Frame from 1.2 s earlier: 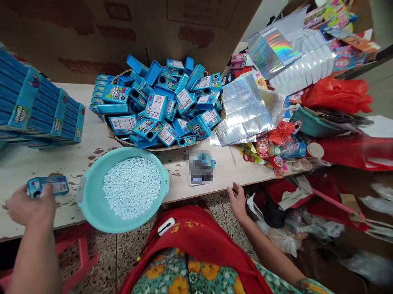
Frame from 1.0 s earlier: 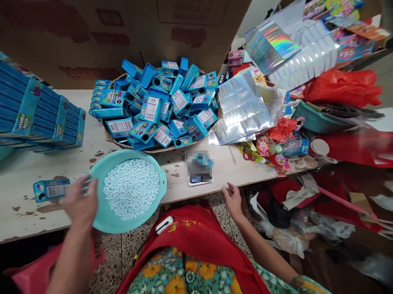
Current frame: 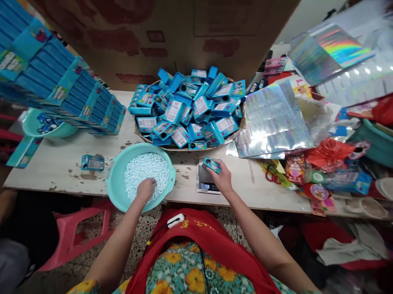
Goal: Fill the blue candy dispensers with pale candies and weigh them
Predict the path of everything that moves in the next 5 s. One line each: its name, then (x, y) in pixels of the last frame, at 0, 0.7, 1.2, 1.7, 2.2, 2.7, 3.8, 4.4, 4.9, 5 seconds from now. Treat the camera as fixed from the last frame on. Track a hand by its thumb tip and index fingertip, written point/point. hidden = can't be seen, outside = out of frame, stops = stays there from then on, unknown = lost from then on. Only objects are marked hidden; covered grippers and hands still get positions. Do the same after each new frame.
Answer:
blue candy dispenser: (212, 166) (152, 170) (93, 173) (74, 172) stops
blue candy dispenser: (163, 129) (163, 129) (163, 129) (162, 124) (162, 170) (164, 171) (136, 169) (138, 169) (135, 169) (134, 169)
left hand: (156, 184)/(157, 184) (133, 171)/(136, 166) (81, 179)/(75, 176) (71, 176)/(62, 176) (138, 167)/(136, 166) unknown
right hand: (208, 168)/(213, 161) (143, 175)/(145, 165) (152, 146)/(145, 133) (156, 132)/(157, 121) (152, 164)/(160, 159) (154, 169)/(160, 161) (127, 177)/(125, 167) (126, 176)/(127, 166) (125, 177)/(123, 167) (124, 177)/(123, 165)

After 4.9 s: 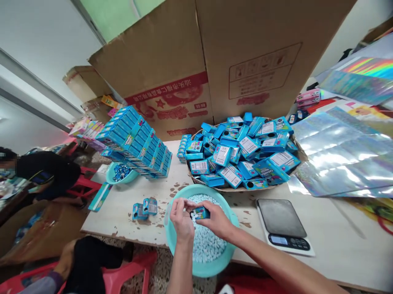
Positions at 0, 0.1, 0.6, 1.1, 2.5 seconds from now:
left hand: (181, 200)/(185, 204) (177, 203)/(181, 206) (218, 231)/(210, 223) (190, 214)/(189, 216) (184, 196)/(186, 202)
right hand: (200, 222)/(196, 210) (201, 222)/(198, 209) (209, 216)/(208, 205) (208, 227)/(206, 215) (199, 223)/(197, 210)

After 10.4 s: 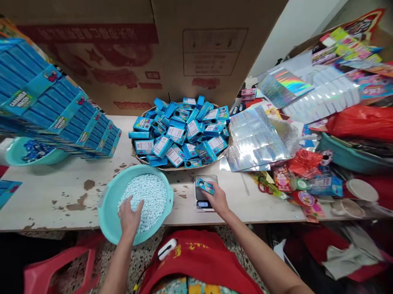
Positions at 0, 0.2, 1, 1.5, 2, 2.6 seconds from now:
blue candy dispenser: (206, 187) (207, 185) (213, 187) (211, 186) (199, 191) (130, 204)
blue candy dispenser: (206, 152) (206, 152) (245, 169) (242, 197) (236, 195) (236, 195)
left hand: (142, 200)/(133, 195) (145, 203)/(138, 199) (148, 199)/(145, 196) (200, 191)/(201, 176) (195, 195)/(192, 184) (126, 189)/(131, 190)
right hand: (203, 190)/(206, 182) (213, 186)/(219, 174) (247, 178)/(251, 170) (244, 198)/(249, 192) (201, 199)/(204, 185) (142, 205)/(146, 194)

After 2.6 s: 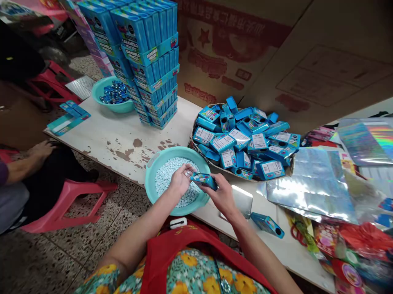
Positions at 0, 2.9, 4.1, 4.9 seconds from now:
blue candy dispenser: (204, 180) (126, 143) stops
blue candy dispenser: (267, 225) (229, 195) (191, 176) (195, 174)
left hand: (186, 164)/(190, 166) (184, 169)/(181, 172) (185, 151)/(185, 159) (183, 151)/(184, 154)
right hand: (201, 186)/(205, 178) (228, 192)/(231, 186) (187, 179)/(192, 171) (195, 176)/(198, 169)

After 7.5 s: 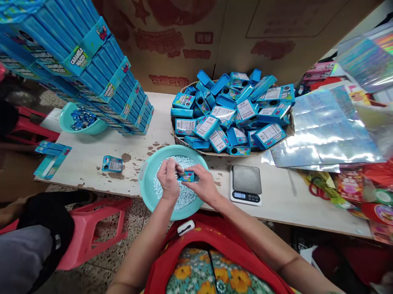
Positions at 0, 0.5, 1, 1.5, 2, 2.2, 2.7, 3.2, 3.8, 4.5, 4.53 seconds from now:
blue candy dispenser: (186, 176) (211, 176) (261, 174) (257, 178) stops
blue candy dispenser: (206, 127) (206, 127) (206, 123) (195, 165) (191, 198) (200, 181) (200, 176) (185, 181) (182, 181) stops
left hand: (171, 159)/(177, 167) (180, 162)/(179, 164) (212, 131)/(204, 116) (192, 164)/(191, 159) (185, 181)/(189, 185) (173, 172)/(169, 170) (196, 191)/(192, 188) (166, 168)/(166, 170) (163, 161)/(163, 166) (162, 160)/(166, 165) (163, 160)/(167, 165)
right hand: (182, 183)/(183, 172) (209, 184)/(212, 171) (260, 178)/(269, 171) (221, 172)/(226, 158) (193, 209)/(187, 189) (197, 185)/(201, 177) (198, 180)/(204, 172) (181, 186)/(183, 177) (179, 188)/(180, 177) (181, 184)/(181, 175) (180, 184)/(181, 175)

